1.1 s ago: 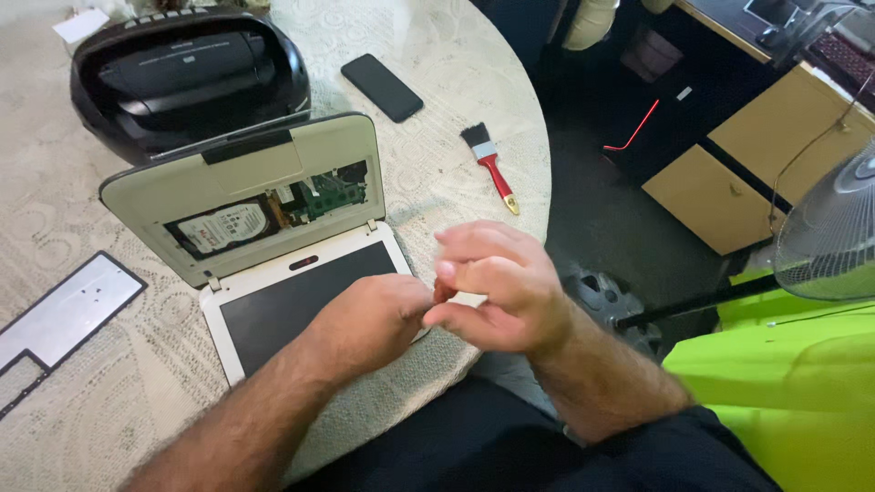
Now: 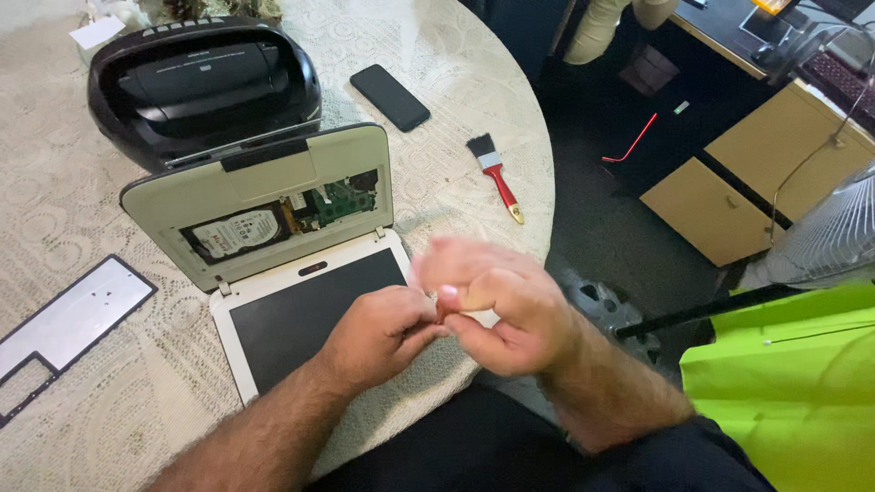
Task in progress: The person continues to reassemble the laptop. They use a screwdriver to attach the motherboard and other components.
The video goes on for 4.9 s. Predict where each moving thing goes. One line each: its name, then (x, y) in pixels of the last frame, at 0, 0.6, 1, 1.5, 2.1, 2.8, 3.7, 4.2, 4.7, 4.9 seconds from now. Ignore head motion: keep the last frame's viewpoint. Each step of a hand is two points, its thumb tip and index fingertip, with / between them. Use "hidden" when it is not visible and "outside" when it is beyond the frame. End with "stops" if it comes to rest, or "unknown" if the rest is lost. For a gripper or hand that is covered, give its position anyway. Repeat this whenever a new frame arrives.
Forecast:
red-handled screwdriver: (444, 307) (454, 302) (451, 297) (460, 298) (463, 302) (467, 300) (463, 299) (452, 302) (455, 310) (459, 315)
left hand: (450, 328)/(446, 324) (443, 323)/(450, 327) (443, 330)/(445, 323) (438, 327)/(438, 324) (406, 308)/(413, 301) (405, 326)/(413, 325) (416, 336)/(412, 331) (444, 340)/(442, 326) (461, 322)/(447, 316) (453, 323)/(446, 323)
right hand: (432, 318)/(444, 311) (435, 316)/(459, 306) (440, 302)/(453, 303) (437, 304)/(467, 300) (441, 313)/(473, 300) (446, 320)/(487, 299) (469, 307)/(485, 285) (443, 319)/(474, 303) (436, 319)/(460, 311) (441, 323)/(460, 313)

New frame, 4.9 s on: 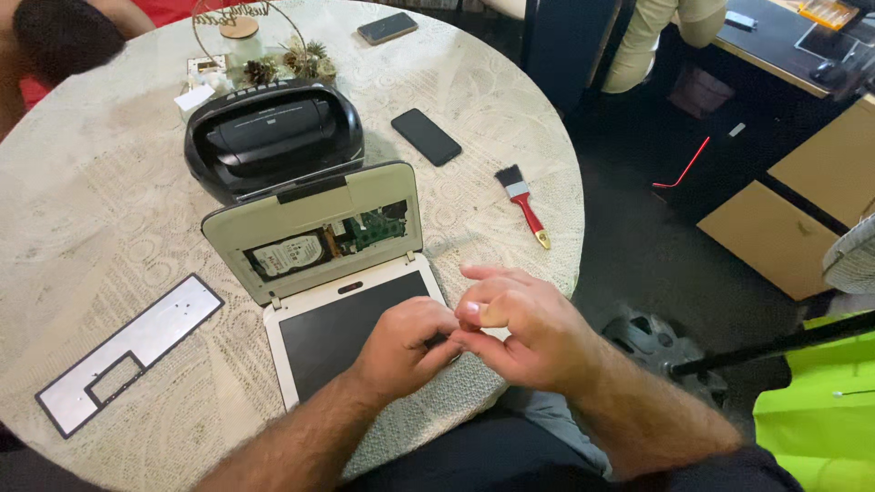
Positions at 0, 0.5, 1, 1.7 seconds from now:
left hand: (471, 338)/(465, 338) (460, 344)/(456, 341) (459, 341)/(456, 339) (452, 339)/(449, 337)

